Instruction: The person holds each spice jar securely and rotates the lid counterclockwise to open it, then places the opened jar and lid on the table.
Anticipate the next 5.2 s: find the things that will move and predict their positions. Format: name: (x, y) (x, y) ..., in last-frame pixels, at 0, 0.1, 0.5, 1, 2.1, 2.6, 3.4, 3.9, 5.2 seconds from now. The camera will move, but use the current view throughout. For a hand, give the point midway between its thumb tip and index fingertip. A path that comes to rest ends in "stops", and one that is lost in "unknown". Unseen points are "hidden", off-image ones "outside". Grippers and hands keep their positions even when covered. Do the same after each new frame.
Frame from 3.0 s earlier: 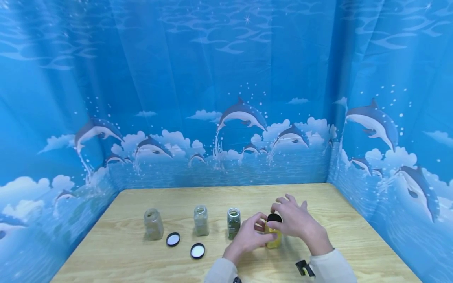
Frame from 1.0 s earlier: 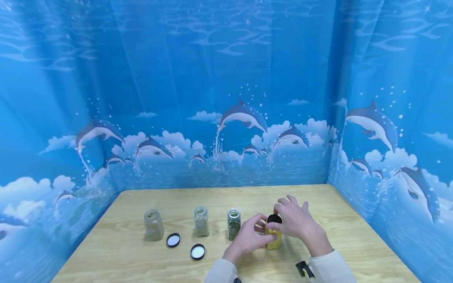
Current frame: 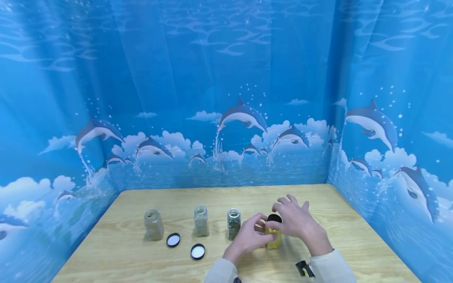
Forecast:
black lid of the yellow spice jar: (275, 219) (275, 220) (274, 220) (274, 220) (274, 219) (274, 220) (276, 209) (285, 213) (293, 229)
right hand: (269, 221) (270, 221) (271, 223) (271, 224) (272, 224) (272, 224) (271, 212) (282, 217) (289, 233)

